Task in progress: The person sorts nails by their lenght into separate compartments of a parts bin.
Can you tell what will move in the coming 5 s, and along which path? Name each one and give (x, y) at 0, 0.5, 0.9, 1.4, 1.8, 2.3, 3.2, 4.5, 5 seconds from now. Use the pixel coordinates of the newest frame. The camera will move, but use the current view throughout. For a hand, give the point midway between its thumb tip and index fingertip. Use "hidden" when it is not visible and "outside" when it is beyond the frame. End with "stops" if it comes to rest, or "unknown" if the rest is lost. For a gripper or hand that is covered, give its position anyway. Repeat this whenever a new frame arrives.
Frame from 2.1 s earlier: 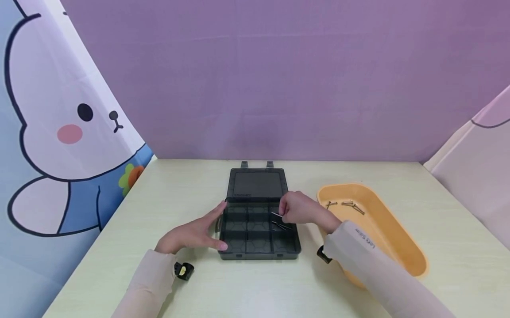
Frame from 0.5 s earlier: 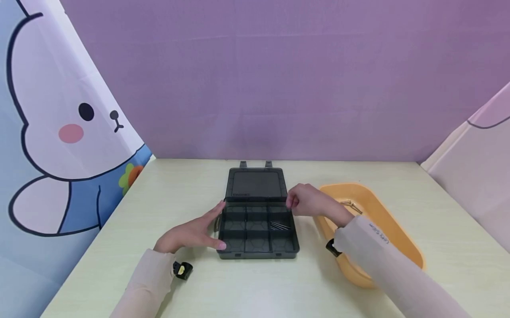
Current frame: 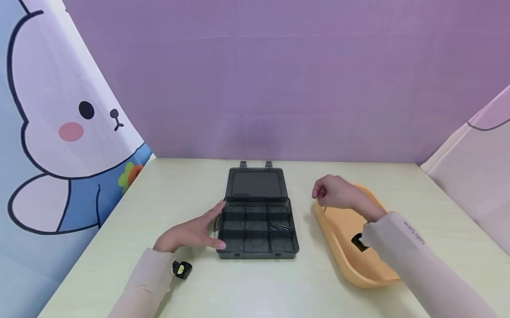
long silver nail: (325, 208) (325, 208) (325, 208) (326, 208) (330, 213) (331, 211) (333, 201) (303, 194) (284, 201)
right hand: (318, 202) (328, 202) (329, 207) (327, 207) (330, 211) (329, 213) (338, 205) (312, 199) (294, 205)

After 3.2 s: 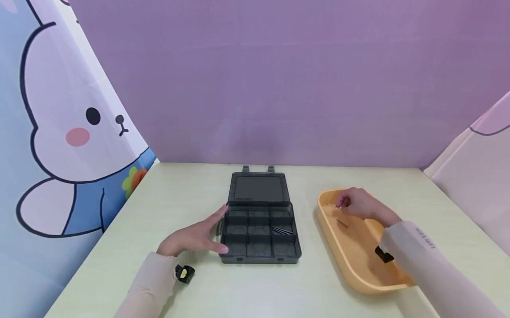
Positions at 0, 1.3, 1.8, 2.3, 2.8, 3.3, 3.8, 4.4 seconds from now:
long silver nail: (335, 206) (306, 198) (287, 205) (279, 211) (276, 219) (277, 229) stops
right hand: (340, 210) (314, 204) (296, 209) (286, 214) (281, 222) (280, 222) (287, 218) (298, 214)

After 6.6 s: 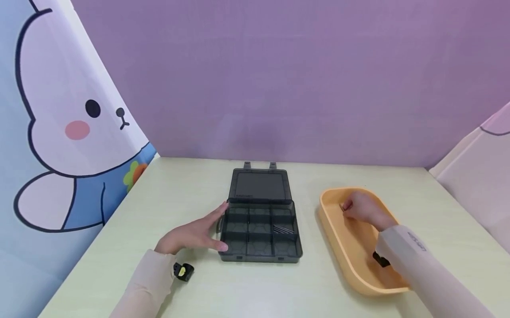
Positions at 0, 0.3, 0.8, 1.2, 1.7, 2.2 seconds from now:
short silver nail: (342, 208) (341, 205) (340, 202) (335, 202) (336, 199) (327, 195)
right hand: (345, 214) (347, 211) (345, 209) (337, 206) (336, 201) (327, 197)

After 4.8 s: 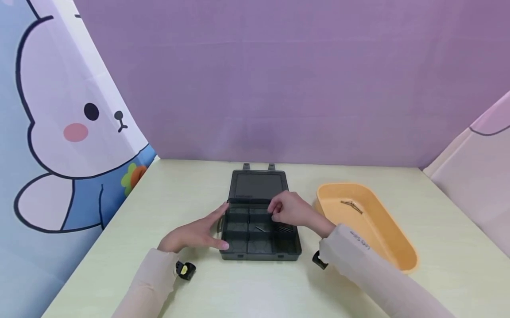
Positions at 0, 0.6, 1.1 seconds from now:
right hand: (270, 217) (295, 203) (325, 199)

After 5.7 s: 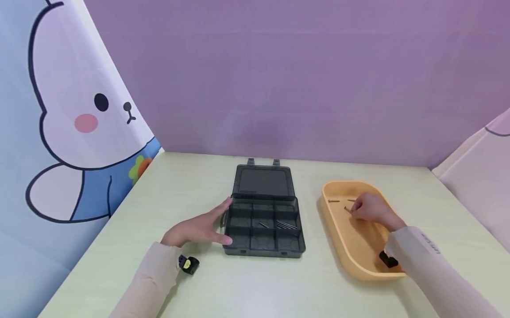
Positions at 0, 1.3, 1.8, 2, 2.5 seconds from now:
short silver nail: (348, 210) (326, 195) (300, 201) (290, 199) (273, 203)
right hand: (352, 216) (331, 198) (305, 203) (295, 202) (278, 205)

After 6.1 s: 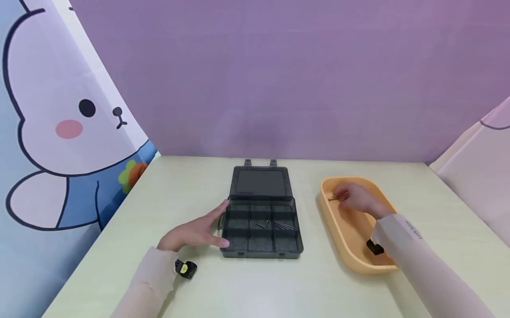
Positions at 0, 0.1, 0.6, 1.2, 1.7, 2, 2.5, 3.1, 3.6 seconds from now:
short silver nail: (333, 200) (333, 200) (332, 202) (334, 205) (334, 204) (334, 199) (333, 186) (308, 191) (284, 203)
right hand: (336, 201) (336, 202) (336, 207) (335, 209) (335, 207) (338, 203) (338, 190) (313, 195) (292, 205)

